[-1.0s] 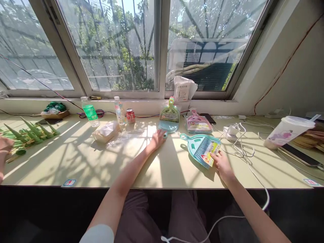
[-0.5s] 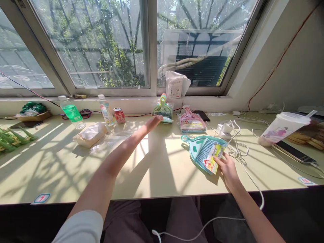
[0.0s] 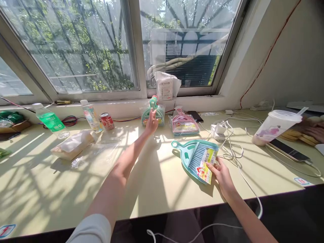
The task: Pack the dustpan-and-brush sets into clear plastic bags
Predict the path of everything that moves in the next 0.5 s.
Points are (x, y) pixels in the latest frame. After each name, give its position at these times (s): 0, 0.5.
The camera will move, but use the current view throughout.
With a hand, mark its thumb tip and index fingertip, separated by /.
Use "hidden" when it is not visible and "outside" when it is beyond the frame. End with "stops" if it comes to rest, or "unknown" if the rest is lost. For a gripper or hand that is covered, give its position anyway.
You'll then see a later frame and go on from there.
teal dustpan: (196, 158) (165, 146)
small teal hand brush: (197, 157) (164, 146)
colorful label card: (207, 165) (172, 153)
left hand: (157, 120)/(159, 109) (158, 142)/(160, 145)
right hand: (203, 163)/(207, 157) (169, 152)/(174, 151)

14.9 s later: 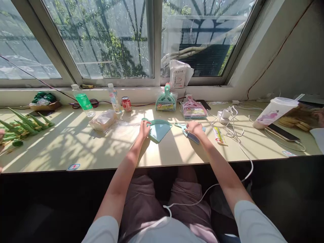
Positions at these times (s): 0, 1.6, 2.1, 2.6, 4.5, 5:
teal dustpan: (158, 130) (169, 135) (166, 128) (155, 121) (157, 120) (159, 120)
small teal hand brush: (189, 132) (171, 134) (167, 129) (156, 121) (158, 120) (160, 119)
colorful label card: (219, 136) (219, 136) (219, 136) (219, 136) (160, 125) (164, 122)
left hand: (148, 127)/(152, 125) (159, 134)/(162, 135) (167, 129)/(168, 125) (153, 123)/(151, 118) (157, 126)/(154, 118) unknown
right hand: (187, 130)/(187, 130) (163, 131)/(163, 132) (167, 123)/(166, 123) (223, 148)/(218, 143) (168, 120)/(174, 115) (164, 122)/(166, 121)

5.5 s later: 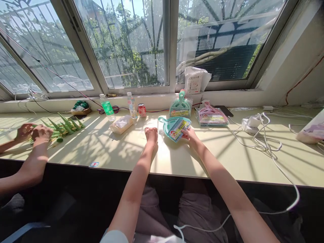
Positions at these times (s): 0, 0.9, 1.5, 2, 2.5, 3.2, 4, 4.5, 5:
teal dustpan: (175, 128) (171, 132) (171, 124) (175, 121) (176, 121) (170, 124) (166, 132) (173, 124) (178, 119)
small teal hand brush: (176, 127) (172, 131) (171, 124) (175, 121) (176, 120) (170, 122) (167, 130) (173, 123) (178, 119)
colorful label card: (179, 130) (175, 134) (175, 128) (177, 128) (179, 126) (176, 127) (171, 134) (176, 128) (180, 125)
clear plastic bag: (147, 131) (153, 126) (162, 120) (172, 119) (174, 118) (167, 122) (165, 130) (171, 122) (177, 118)
right hand: (178, 130)/(182, 128) (174, 134)/(176, 132) (174, 129)/(176, 129) (176, 128)/(178, 128) (176, 128)/(179, 128) (171, 131)/(174, 129) (169, 134)/(170, 133) (173, 129)/(175, 129) (180, 126)/(182, 127)

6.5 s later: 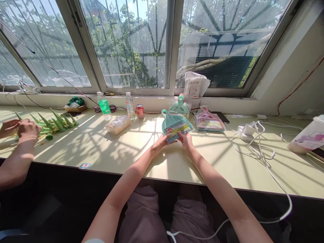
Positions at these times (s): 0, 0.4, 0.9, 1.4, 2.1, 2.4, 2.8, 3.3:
teal dustpan: (176, 125) (172, 126) (166, 128) (177, 122) (175, 123) (167, 124) (166, 126) (173, 127)
small teal hand brush: (176, 124) (172, 125) (166, 128) (177, 122) (175, 123) (167, 123) (166, 125) (173, 127)
colorful label card: (178, 131) (175, 131) (170, 133) (178, 128) (177, 129) (169, 128) (166, 130) (173, 131)
clear plastic bag: (176, 124) (173, 126) (167, 128) (177, 124) (175, 125) (169, 128) (167, 128) (174, 130)
left hand: (173, 133)/(175, 132) (168, 128)/(172, 128) unknown
right hand: (176, 130)/(180, 130) (175, 132)/(178, 129) (171, 133)/(172, 131) (177, 130)/(180, 128) (177, 129)/(178, 129) (186, 129)/(183, 130) (179, 129)/(178, 129) (183, 129)/(184, 124)

